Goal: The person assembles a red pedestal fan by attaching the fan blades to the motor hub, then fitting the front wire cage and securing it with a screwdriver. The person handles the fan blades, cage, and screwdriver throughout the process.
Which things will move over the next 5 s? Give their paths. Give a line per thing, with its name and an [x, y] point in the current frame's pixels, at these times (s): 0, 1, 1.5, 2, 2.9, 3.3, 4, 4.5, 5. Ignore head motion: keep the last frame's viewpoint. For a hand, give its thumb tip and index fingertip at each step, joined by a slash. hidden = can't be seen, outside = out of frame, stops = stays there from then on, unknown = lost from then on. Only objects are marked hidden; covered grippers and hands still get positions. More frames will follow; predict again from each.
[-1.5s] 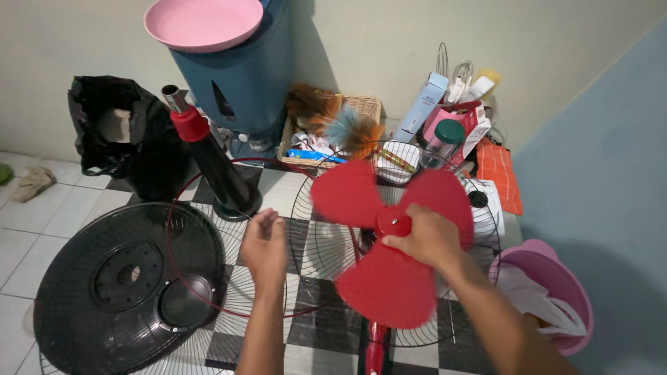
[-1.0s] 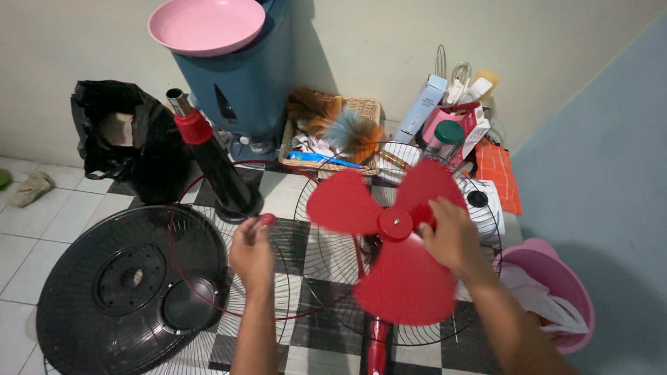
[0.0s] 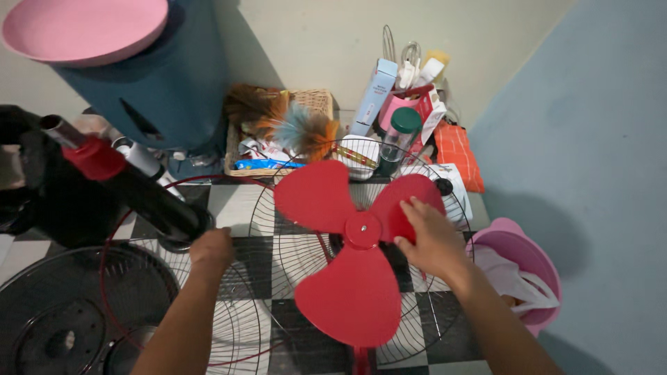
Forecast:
small red blade cap nut: [224, 235] [227, 214] [213, 192] [307, 199] [415, 234] [404, 224] [385, 223] [371, 231] [371, 237]
left hand: [227, 242]/[229, 238] [229, 222]/[222, 212] [217, 194]/[204, 180] [303, 205]/[300, 188] [390, 276]/[375, 248] [384, 274]/[369, 242] [369, 252]/[360, 235] [369, 250]/[355, 228] [368, 249]/[353, 227]
right hand: [398, 241]/[407, 202] [400, 242]/[410, 217] [387, 297]/[403, 308] [401, 259]/[407, 263] [417, 223]/[413, 218] [417, 221]/[402, 217] [386, 220]/[379, 211] [373, 232]/[368, 215] [374, 238]/[365, 223]

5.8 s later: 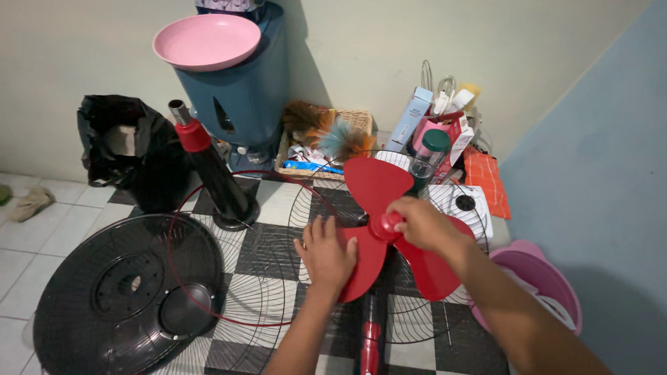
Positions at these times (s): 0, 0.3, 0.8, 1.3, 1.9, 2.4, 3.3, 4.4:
left hand: [353, 241]/[329, 218] [317, 227]/[297, 208] [295, 233]/[295, 240] [296, 233]/[299, 239] [297, 233]/[300, 238] [298, 234]/[300, 241] [316, 238]/[299, 237] [315, 240]/[299, 237]
right hand: [396, 228]/[389, 212] [391, 226]/[386, 210] [392, 230]/[386, 216] [389, 231]/[386, 219] [391, 230]/[389, 218] [388, 232]/[388, 221] [390, 234]/[401, 223] [394, 235]/[383, 221]

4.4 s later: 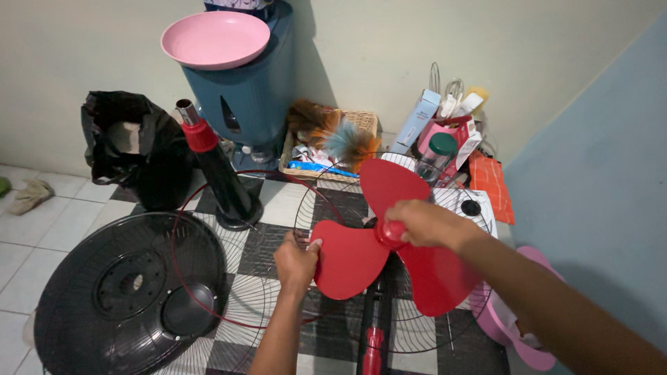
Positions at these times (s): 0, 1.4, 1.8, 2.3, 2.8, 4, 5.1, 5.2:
right hand: [400, 238]/[389, 224] [382, 218]/[410, 223] [395, 232]/[400, 225] [395, 236]/[405, 227] [397, 235]/[406, 226] [398, 237]/[414, 221] [402, 240]/[393, 227] [397, 240]/[407, 220]

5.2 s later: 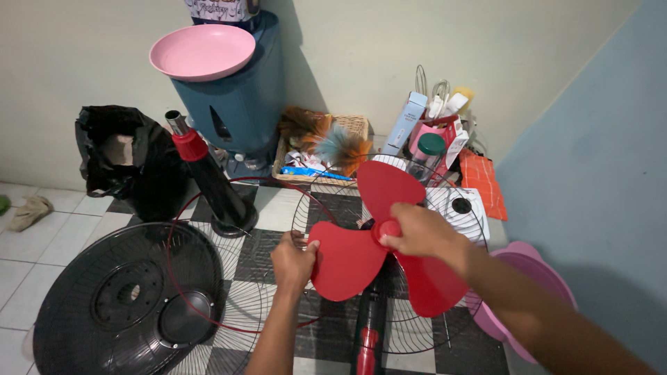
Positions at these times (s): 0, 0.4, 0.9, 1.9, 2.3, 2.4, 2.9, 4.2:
right hand: [389, 240]/[398, 221] [389, 236]/[403, 221] [385, 233]/[402, 223] [396, 242]/[385, 229] [392, 235]/[396, 226] [399, 240]/[385, 231] [402, 238]/[391, 231] [386, 234]/[397, 223]

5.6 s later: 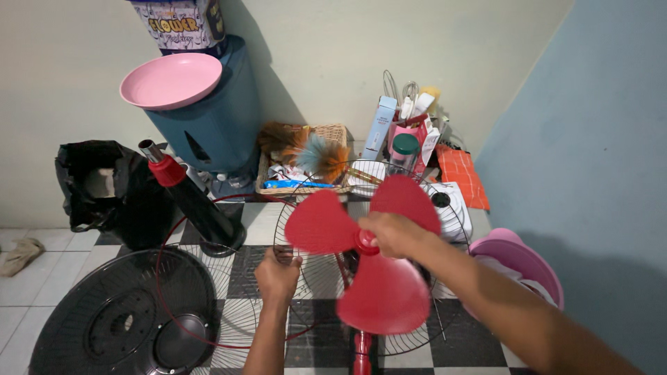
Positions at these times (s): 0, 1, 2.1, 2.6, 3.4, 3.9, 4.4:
left hand: [300, 256]/[285, 250] [335, 233]/[341, 240] [334, 232]/[340, 244] [335, 232]/[340, 245] [305, 256]/[304, 249] [255, 301]/[258, 293] outside
right hand: [373, 245]/[371, 232] [365, 237]/[366, 224] [365, 241]/[366, 228] [366, 243]/[367, 232] [365, 249]/[361, 226] [326, 264]/[323, 240] [264, 343]/[257, 336]

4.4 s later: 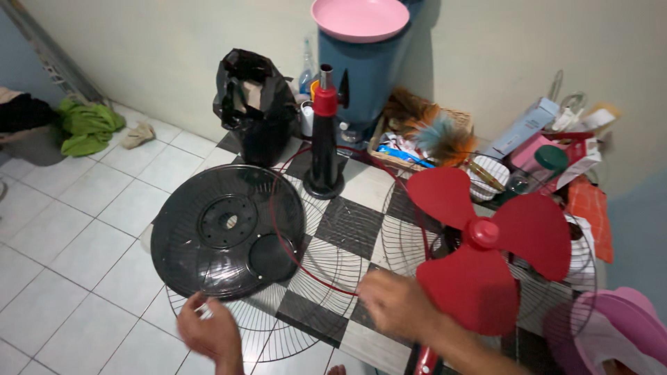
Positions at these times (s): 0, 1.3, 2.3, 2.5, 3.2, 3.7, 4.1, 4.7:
front wire cage with black center disc: [273, 256] [234, 265] [204, 329] [223, 317] [355, 224] [506, 149] [527, 145] [489, 193]
left hand: [212, 302]/[201, 297] [115, 317]/[121, 313] [41, 373]/[52, 367] [65, 354]/[79, 350] [221, 223]/[230, 216] [329, 134]/[367, 123] [358, 121]/[397, 120] [377, 162]/[373, 153]
right hand: [367, 297]/[362, 288] [355, 282]/[363, 277] [362, 299]/[358, 282] [343, 281]/[337, 282] [482, 279]/[469, 266] [663, 241]/[650, 219] outside outside/[644, 234]

